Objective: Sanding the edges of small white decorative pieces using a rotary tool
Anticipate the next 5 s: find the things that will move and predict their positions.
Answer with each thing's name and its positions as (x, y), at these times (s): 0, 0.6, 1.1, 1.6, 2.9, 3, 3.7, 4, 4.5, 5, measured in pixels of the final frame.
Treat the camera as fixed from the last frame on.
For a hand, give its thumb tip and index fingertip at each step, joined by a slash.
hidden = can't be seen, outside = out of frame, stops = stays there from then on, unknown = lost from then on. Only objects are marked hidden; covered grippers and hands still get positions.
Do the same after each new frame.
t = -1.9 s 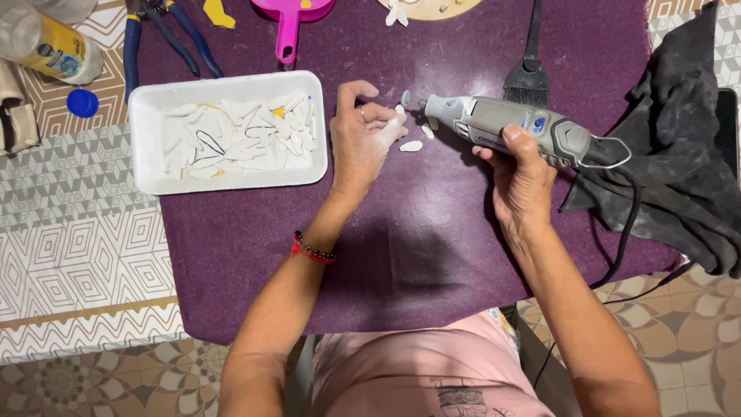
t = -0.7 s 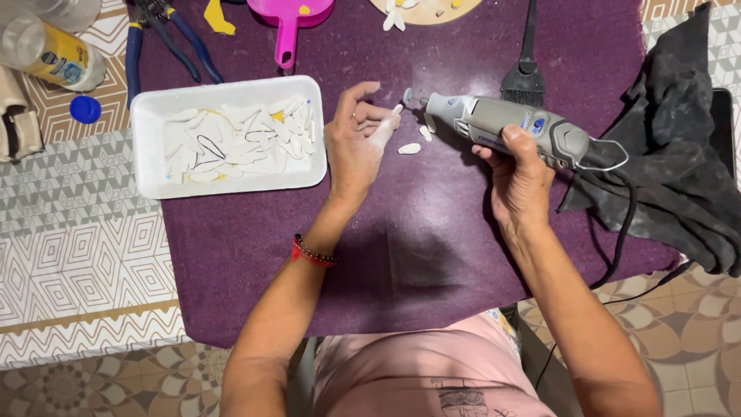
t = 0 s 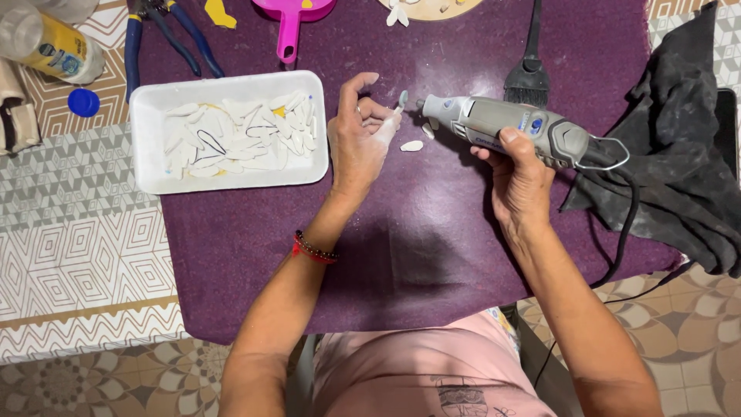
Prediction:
gray rotary tool: (506, 126) (506, 127) (504, 127) (504, 127) (507, 125) (507, 125) (508, 125) (511, 124) (523, 121) (516, 121)
left hand: (394, 117)/(375, 81) (392, 119)/(377, 81) (395, 122)/(379, 81) (396, 121)/(381, 82) (396, 115)/(376, 81) (394, 116)/(376, 81) (395, 116)/(377, 81) (398, 113)/(373, 81) (395, 101)/(391, 94) (399, 105)/(397, 96)
right hand: (505, 131)/(502, 127) (505, 132)/(505, 125) (503, 134)/(503, 125) (500, 134)/(499, 126) (508, 128)/(508, 123) (508, 128)/(511, 122) (508, 128)/(511, 121) (511, 127)/(513, 126) (529, 118)/(525, 119) (523, 120)/(520, 122)

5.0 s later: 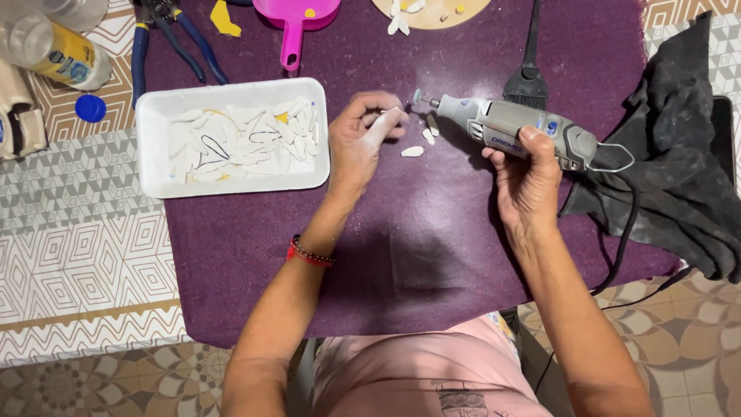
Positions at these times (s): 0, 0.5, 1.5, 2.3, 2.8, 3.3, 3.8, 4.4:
left hand: (400, 111)/(399, 103) (401, 119)/(392, 109) (395, 120)/(379, 86) (390, 122)/(387, 80) stops
right hand: (522, 127)/(519, 129) (519, 126)/(515, 129) (513, 124)/(510, 130) (507, 149)/(528, 120) (505, 151)/(523, 121) (504, 149)/(522, 120) stops

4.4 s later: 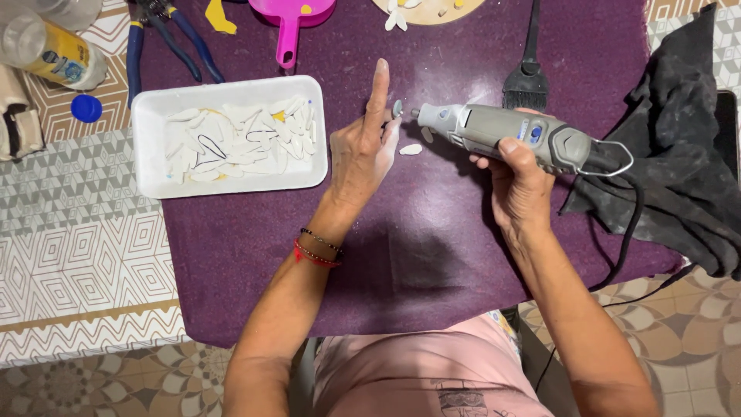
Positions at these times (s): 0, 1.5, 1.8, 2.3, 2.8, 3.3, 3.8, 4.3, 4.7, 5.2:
left hand: (390, 119)/(382, 77) (389, 120)/(379, 77) (388, 120)/(380, 76) (386, 118)/(380, 76) (398, 114)/(391, 106) (402, 120)/(392, 114) stops
right hand: (505, 142)/(515, 114) (506, 140)/(505, 129) (505, 139)/(506, 124) (509, 138)/(503, 129) (518, 130)/(517, 133) (506, 132)/(504, 135) stops

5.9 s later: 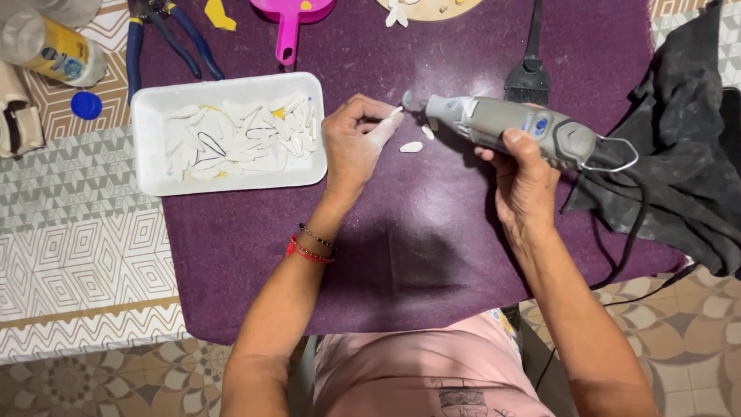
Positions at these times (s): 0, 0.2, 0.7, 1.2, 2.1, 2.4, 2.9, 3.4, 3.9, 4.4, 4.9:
small white petal-shaped piece: (396, 111) (390, 106) (390, 103) (390, 100) (396, 108) (399, 109) (399, 110) (399, 111) (397, 108) (384, 107) (383, 98)
left hand: (400, 117)/(390, 114) (399, 112)/(388, 108) (395, 115)/(385, 91) (394, 105)/(392, 92) (397, 113)/(391, 105) (397, 117)/(393, 107) (398, 118)/(394, 107) (399, 117)/(394, 108) (396, 115)/(392, 104) (386, 112)/(385, 98) (366, 97)/(378, 88)
right hand: (507, 125)/(506, 135) (524, 122)/(522, 125) (521, 122)/(518, 124) (519, 129)/(516, 128) (511, 126)/(509, 129) (512, 127)/(511, 131) (512, 123)/(511, 127) (513, 123)/(511, 127) (512, 124)/(510, 127) (531, 119)/(522, 119) (535, 118)/(526, 116)

